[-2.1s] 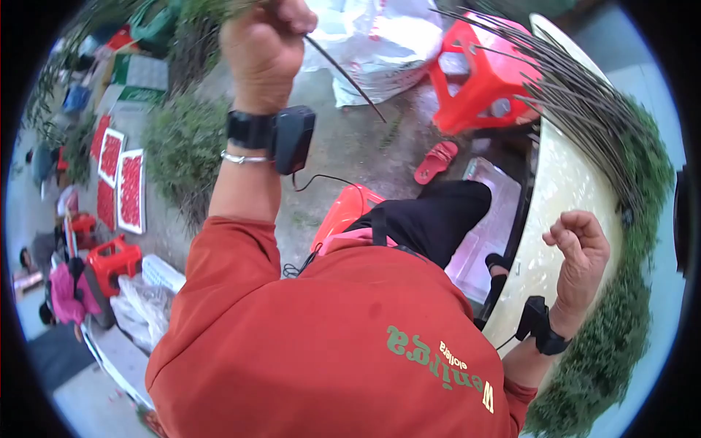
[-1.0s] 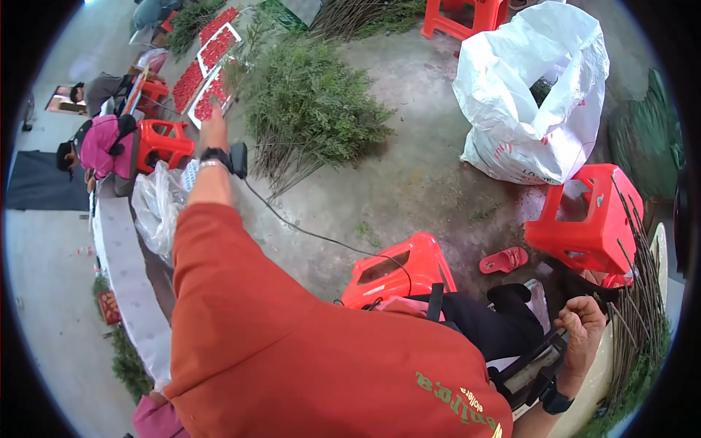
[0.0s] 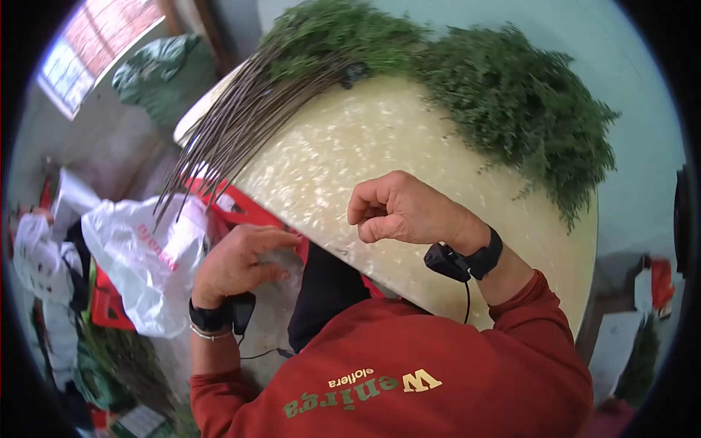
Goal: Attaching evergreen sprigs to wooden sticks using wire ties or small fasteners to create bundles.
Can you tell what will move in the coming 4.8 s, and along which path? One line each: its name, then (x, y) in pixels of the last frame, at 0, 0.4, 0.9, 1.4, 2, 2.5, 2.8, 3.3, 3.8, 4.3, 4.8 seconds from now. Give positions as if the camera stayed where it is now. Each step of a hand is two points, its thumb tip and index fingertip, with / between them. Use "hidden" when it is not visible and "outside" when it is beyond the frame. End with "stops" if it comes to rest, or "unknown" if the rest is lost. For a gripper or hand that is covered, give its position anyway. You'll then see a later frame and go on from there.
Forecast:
forked stem with round barcode tag: hidden hidden hidden (230, 90) (233, 75) (367, 95) (398, 108) (468, 10) (343, 89) (317, 80) (335, 90)
left hand: (284, 278)/(295, 244) (286, 135)/(284, 112) (217, 114)/(209, 115) (218, 103)/(212, 112) (200, 118)/(195, 127) (285, 209)/(287, 224) (292, 238)/(294, 241) (191, 216)/(189, 208) (346, 141)/(357, 142) (318, 105)/(325, 98) (325, 95)/(345, 101)
right hand: (366, 233)/(360, 226) (460, 222)/(456, 212) (485, 234)/(485, 225) (467, 229)/(465, 220) (461, 230)/(461, 222) (408, 177)/(406, 169) (384, 112)/(374, 119) (447, 11)/(420, 16) (338, 116)/(322, 99) (497, 80)/(512, 77) (497, 136)/(500, 134)

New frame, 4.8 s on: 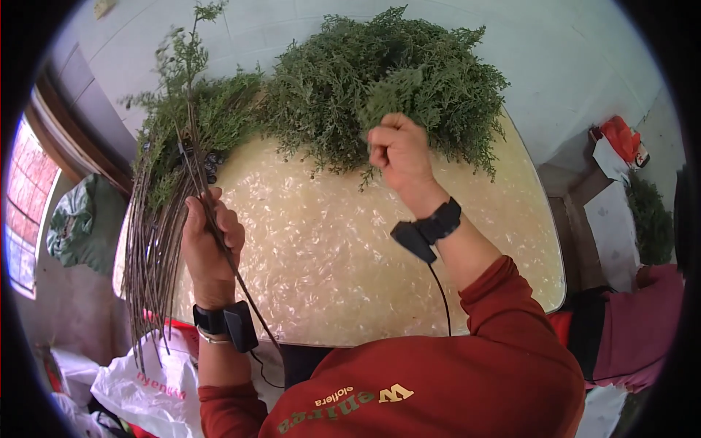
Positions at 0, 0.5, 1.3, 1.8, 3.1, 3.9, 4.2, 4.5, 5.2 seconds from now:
forked stem with round barcode tag: (205, 192) (234, 182) (260, 197) (261, 198) (262, 200) (265, 204) (263, 202) (264, 204) (256, 206)
evergreen sprig: (394, 93) (330, 143) (313, 152) (315, 150) (315, 156) (319, 158) (297, 154) (294, 154) (305, 157)
left hand: (199, 202)/(218, 196) (241, 196)/(238, 195) (274, 210)/(266, 206) (274, 207)/(270, 207) (280, 209)/(267, 215) (284, 213)/(271, 220) (277, 212)/(271, 215) (259, 202)/(267, 210) (255, 211)/(258, 205)
right hand: (370, 138)/(373, 133) (293, 190)/(282, 182) (287, 175)/(280, 176) (282, 180)/(277, 184) (279, 197)/(279, 183) (279, 205)/(281, 196) (280, 198)/(278, 182) (279, 202)/(276, 188) (274, 215)/(275, 214)

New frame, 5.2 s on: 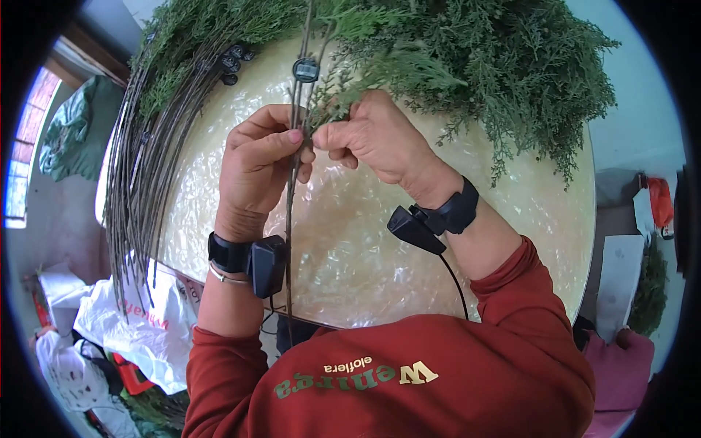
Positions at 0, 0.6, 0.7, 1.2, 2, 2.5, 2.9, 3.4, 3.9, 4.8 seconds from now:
forked stem with round barcode tag: (298, 120) (273, 116) (283, 120) (270, 122) (277, 128) (289, 128) (307, 135) stops
evergreen sprig: (383, 74) (338, 102) (345, 109) (327, 113) (329, 129) (354, 127) (359, 133) (255, 113) (288, 101) (264, 108)
evergreen sprig with berry: hidden hidden hidden (381, 107) (374, 172) (500, 48) (451, 71) (431, 105) (441, 109) (429, 112)
left hand: (295, 128)/(302, 121) (274, 112)/(277, 110) (292, 123)/(291, 112) (277, 120)/(275, 109) (299, 136)/(284, 117) (299, 132)/(296, 117) (306, 130)/(317, 123) (288, 120)/(314, 127) (297, 131)/(322, 127) (295, 125)/(338, 135)
right hand: (321, 138)/(321, 137) (415, 116)/(419, 83) (409, 108)/(413, 67) (400, 111)/(400, 102) (431, 185)/(418, 190) (451, 55)/(439, 53) (406, 90)/(390, 83) (357, 123)/(350, 106) (350, 122)/(356, 109) (348, 127)/(353, 112)

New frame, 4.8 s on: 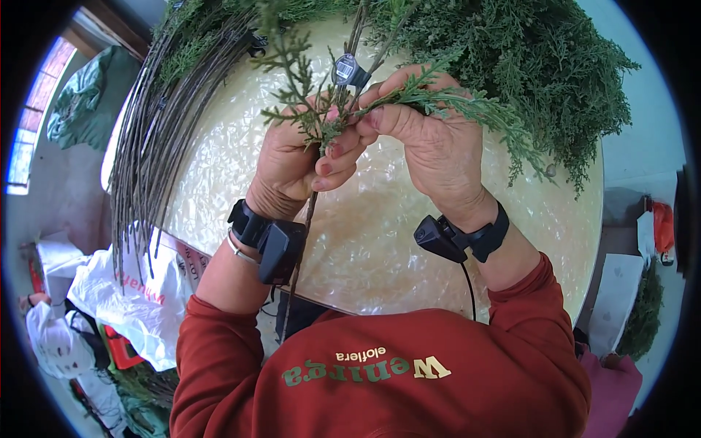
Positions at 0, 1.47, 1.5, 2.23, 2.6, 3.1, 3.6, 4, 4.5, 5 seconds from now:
forked stem with round barcode tag: (334, 115) (336, 118) (336, 118) (333, 121) (328, 119) (302, 122) (305, 117) (288, 109) (287, 114) (313, 115)
evergreen sprig: (294, 82) (323, 81) (317, 81) (316, 84) (377, 127) (354, 112) (368, 103) (340, 85) (342, 98) (357, 108)
evergreen sprig with berry: (460, 104) (467, 110) (467, 110) (455, 124) (435, 120) (395, 91) (382, 131) (355, 89) (355, 95) (367, 112)
slender evergreen sprig: hidden hidden hidden hidden hidden hidden (531, 88) (417, 140) stops
bushy evergreen sprig: hidden hidden hidden hidden hidden hidden hidden (480, 87) (505, 82) (579, 78)
left hand: (324, 102)/(366, 118) (325, 106)/(359, 123) (324, 106)/(358, 123) (328, 110)/(350, 124) (332, 116)/(343, 117) (310, 118)/(309, 90) (316, 111)/(317, 87) (297, 88)/(294, 73) (301, 100)/(290, 79) (330, 98)/(323, 82)
right hand: (379, 109)/(386, 95) (374, 112)/(386, 92) (373, 112)/(386, 91) (365, 117)/(378, 103) (356, 118)/(368, 104) (470, 78)/(474, 73) (548, 48)/(548, 46) (537, 132)/(530, 112) (557, 143)/(553, 127) (542, 74)/(540, 48)

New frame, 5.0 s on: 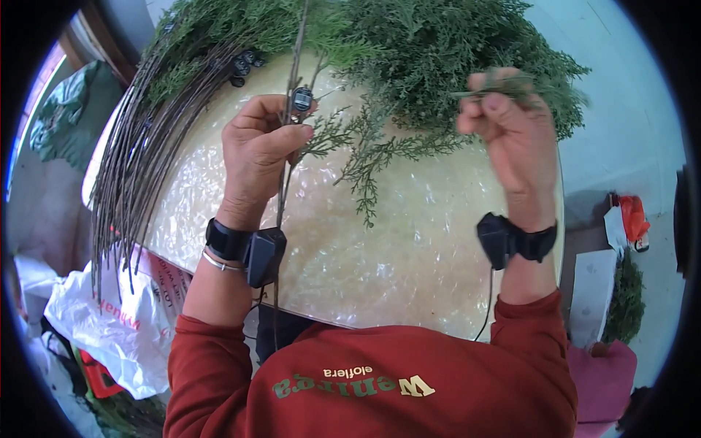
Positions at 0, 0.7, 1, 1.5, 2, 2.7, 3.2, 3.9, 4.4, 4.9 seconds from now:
forked stem with round barcode tag: (289, 140) (289, 141) (294, 145) (314, 162) (316, 167) (315, 168) (321, 170) (319, 168) (312, 163) (314, 164)
evergreen sprig: (329, 134) (327, 153) (333, 158) (349, 176) (351, 184) (349, 185) (356, 189) (357, 189) (353, 184) (353, 184)
evergreen sprig with berry: (337, 137) (339, 158) (346, 164) (365, 181) (367, 187) (364, 189) (370, 187) (373, 190) stops
bushy evergreen sprig: (526, 90) (399, 64) (410, 64) (412, 63) (419, 66) (415, 59) (420, 56) (427, 55) (416, 47) (416, 48)
left hand: (305, 125)/(299, 110) (298, 123)/(294, 108) (309, 135)/(305, 114) (337, 155)/(332, 128) (344, 155)/(339, 137) (345, 158)/(345, 133) (354, 163)/(347, 144) (341, 163)/(347, 147) (342, 154)/(339, 131) (342, 155)/(338, 134)
right hand: (492, 92)/(490, 69) (353, 85)/(348, 85) (366, 76)/(354, 76) (357, 87)/(350, 87) (354, 95)/(350, 88) (357, 102)/(353, 85) (362, 114)/(357, 104) (354, 124)/(358, 88) (348, 110)/(353, 85) (345, 114)/(352, 83)

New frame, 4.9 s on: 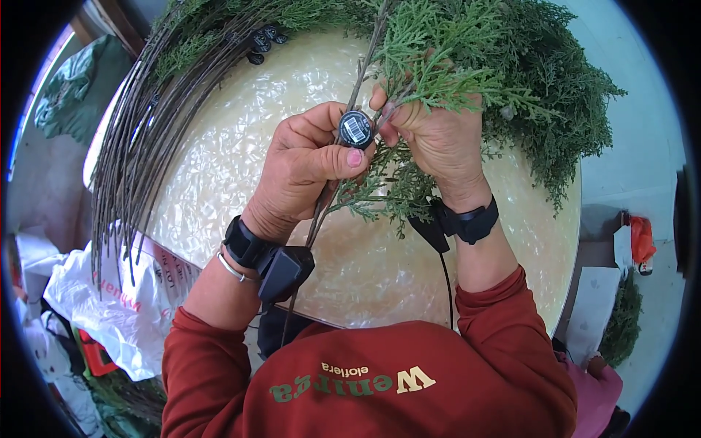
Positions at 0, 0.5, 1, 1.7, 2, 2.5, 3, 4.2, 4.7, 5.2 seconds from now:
forked stem with round barcode tag: (340, 162) (340, 165) (339, 164) (340, 166) (338, 166) (336, 164) (332, 160) (321, 152) (316, 153) (224, 176)
evergreen sprig: (381, 188) (386, 190) (385, 189) (387, 191) (388, 191) (384, 190) (383, 187) (364, 179) (372, 163) (282, 153)
evergreen sprig with berry: (400, 201) (401, 206) (398, 207) (398, 210) (396, 210) (394, 207) (393, 205) (372, 199) (394, 200) (306, 174)
bushy evergreen sprig: (466, 44) (467, 49) (466, 47) (467, 51) (465, 55) (463, 55) (456, 55) (386, 57) (405, 50) (282, 57)
left hand: (373, 157)/(369, 129) (366, 161)/(372, 139) (366, 163)/(368, 139) (366, 163)/(371, 143) (364, 163)/(369, 143) (362, 164)/(371, 132) (363, 156)/(357, 127) (322, 142)/(340, 124) (334, 147)/(335, 123) (242, 149)/(238, 135)
right hand: (378, 107)/(389, 72) (386, 132)/(392, 131) (374, 119)/(391, 77) (378, 121)/(389, 100) (379, 120)/(389, 90) (377, 119)/(384, 91) (372, 114)/(386, 100) (362, 117)/(364, 89) (366, 106)/(366, 85) (479, 132)/(477, 123)

